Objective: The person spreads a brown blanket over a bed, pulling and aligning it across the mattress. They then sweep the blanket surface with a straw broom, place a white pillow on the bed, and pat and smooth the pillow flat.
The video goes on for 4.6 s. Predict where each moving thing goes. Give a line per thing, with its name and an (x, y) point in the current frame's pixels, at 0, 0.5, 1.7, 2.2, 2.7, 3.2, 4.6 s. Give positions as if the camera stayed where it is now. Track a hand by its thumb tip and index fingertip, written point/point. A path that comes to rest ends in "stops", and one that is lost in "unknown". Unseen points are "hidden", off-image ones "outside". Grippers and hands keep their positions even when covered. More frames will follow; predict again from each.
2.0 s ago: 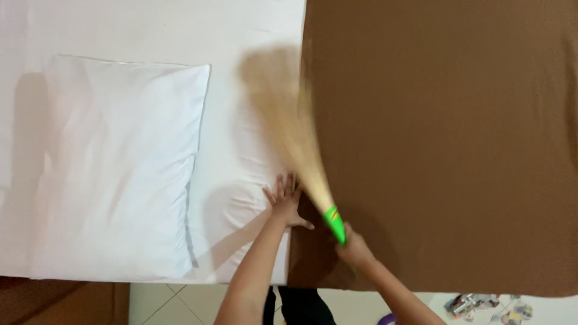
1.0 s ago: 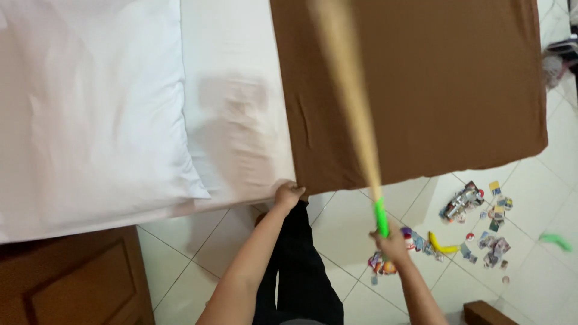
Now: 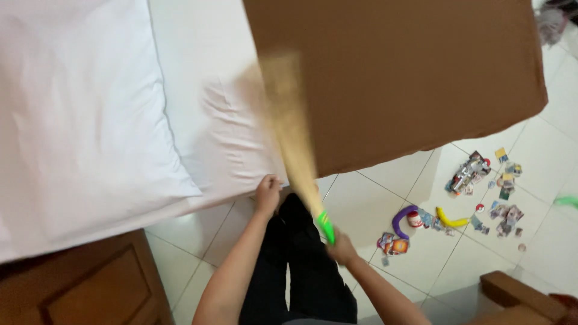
straw broom with green handle: (298, 158) (420, 165) (421, 132) (386, 79) (496, 160) (480, 154) (514, 66)
left hand: (278, 178)/(280, 181) (270, 170)/(271, 175) (305, 164)/(301, 168) (292, 161)/(289, 164) (299, 151)/(296, 154) (315, 134)/(313, 139) (369, 111)/(332, 75)
right hand: (329, 241)/(331, 225) (378, 234)/(385, 232) (388, 192)/(390, 195) (375, 166)/(379, 172) (441, 176)/(425, 184) (429, 190)/(428, 198) (486, 117)/(478, 131)

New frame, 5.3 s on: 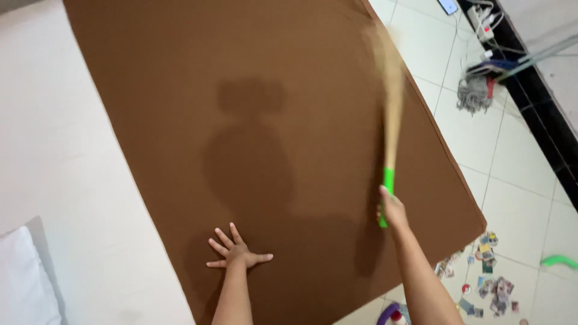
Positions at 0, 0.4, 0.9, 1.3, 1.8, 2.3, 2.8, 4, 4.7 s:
straw broom with green handle: (392, 131) (326, 87) (373, 67) (342, 32) (316, 13) (377, 96) (251, 198) outside outside
left hand: (272, 257)/(229, 224) (276, 258)/(231, 225) (279, 260)/(236, 227) (282, 261)/(237, 232) (284, 262)/(239, 237) (281, 264)/(236, 236) (264, 272)/(219, 235) (193, 323)/(183, 312) outside
right hand: (382, 188)/(380, 199) (333, 154)/(336, 160) (350, 125)/(346, 137) (320, 79)/(315, 94) (294, 43)/(291, 58) (355, 131)/(346, 145) (314, 279)/(326, 271) outside outside

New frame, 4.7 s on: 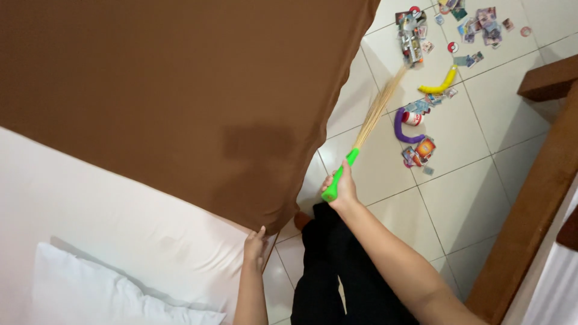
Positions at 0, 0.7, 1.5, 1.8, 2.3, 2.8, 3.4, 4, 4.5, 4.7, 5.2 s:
straw broom with green handle: (365, 134) (380, 155) (360, 193) (302, 214) (383, 200) (307, 243) (316, 299) (297, 257) (308, 245) (335, 246) (261, 176)
left hand: (263, 227)/(266, 227) (265, 232)/(260, 226) (274, 210)/(281, 213) (270, 208)/(278, 211) (270, 213)/(274, 212) (271, 211)/(275, 211) (270, 211)/(276, 210) (259, 206)/(263, 202) (259, 203)/(263, 199) (258, 204)/(262, 200) (247, 211)/(250, 207)
right hand: (345, 160)/(335, 172) (352, 204)/(344, 218) (315, 268)/(308, 272) (285, 272)/(280, 286) (326, 246)/(313, 251) (286, 303)/(279, 315) (312, 311)/outside (286, 301)/(276, 320) (295, 294)/(285, 312) (312, 292)/(302, 307) (302, 252)/(308, 243)

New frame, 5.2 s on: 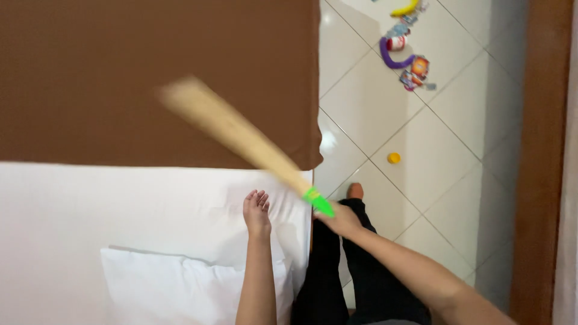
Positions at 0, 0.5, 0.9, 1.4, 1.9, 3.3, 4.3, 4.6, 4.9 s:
straw broom with green handle: (253, 149) (166, 154) (161, 317) outside outside stops
white pillow: (190, 294) (190, 294) (190, 294) (165, 278) (166, 296) outside outside outside outside
left hand: (254, 195)/(256, 191) (237, 220)/(238, 216) outside outside outside outside outside outside outside
right hand: (317, 215)/(321, 206) (303, 187)/(309, 184) (315, 229)/(311, 214) (247, 194)/(254, 181) (234, 265)/(195, 256) outside outside outside outside

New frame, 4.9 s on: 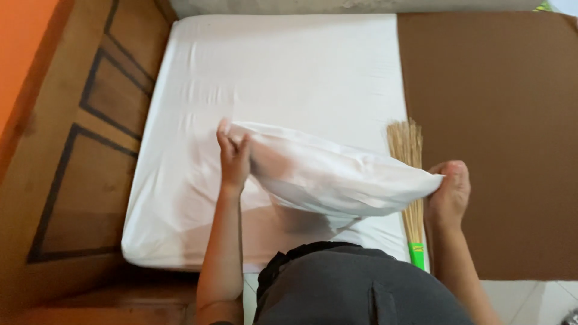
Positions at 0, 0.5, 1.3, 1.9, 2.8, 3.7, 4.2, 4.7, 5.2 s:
white pillow: (330, 176) (333, 178) (366, 185) (372, 192) (378, 175) (365, 163) (353, 187) (365, 203) (352, 155)
left hand: (249, 138)/(222, 122) (226, 149)/(236, 154) (242, 120)/(253, 132) (263, 121)/(267, 121) (336, 159)/(345, 161) (272, 137)/(284, 128) (255, 142)/(269, 135) (247, 150)/(262, 141) (189, 164)/(197, 156)
right hand: (458, 166)/(442, 174) (453, 168)/(450, 171) (548, 165)/(512, 167) (526, 173)/(499, 192) (529, 197)/(497, 219) (455, 184)/(440, 173) (424, 213)/(418, 199) (405, 186)/(406, 171) (366, 165)/(372, 162)

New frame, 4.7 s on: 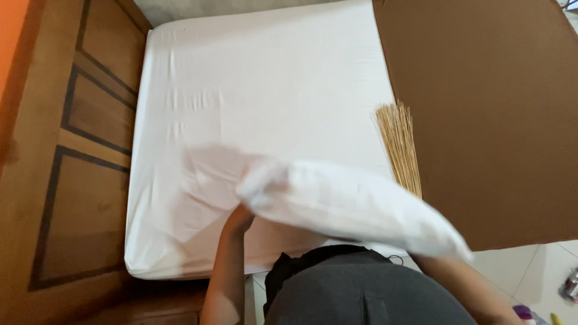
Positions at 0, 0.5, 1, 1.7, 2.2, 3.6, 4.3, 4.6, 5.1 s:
straw broom with green handle: (408, 181) (408, 181) (408, 181) (408, 181) (411, 180) (435, 173) (420, 198) (328, 209) (349, 198)
white pillow: (352, 206) (334, 151) (316, 156) (324, 146) (327, 139) stops
left hand: (229, 159)/(244, 146) (171, 177)/(180, 167) (300, 185)/(291, 173) (303, 195)/(292, 180) (301, 194)/(290, 179) (278, 188)/(270, 173) (274, 151)/(273, 149) (286, 152)/(285, 148) (292, 155)/(291, 151)
right hand: (394, 179)/(394, 162) (354, 159)/(360, 155) (316, 197)/(317, 187) (364, 131)/(374, 121) (412, 200)/(421, 195) (374, 229)/(378, 234) (388, 238)/(386, 242) (372, 257)/(378, 253) (377, 248)/(384, 246)

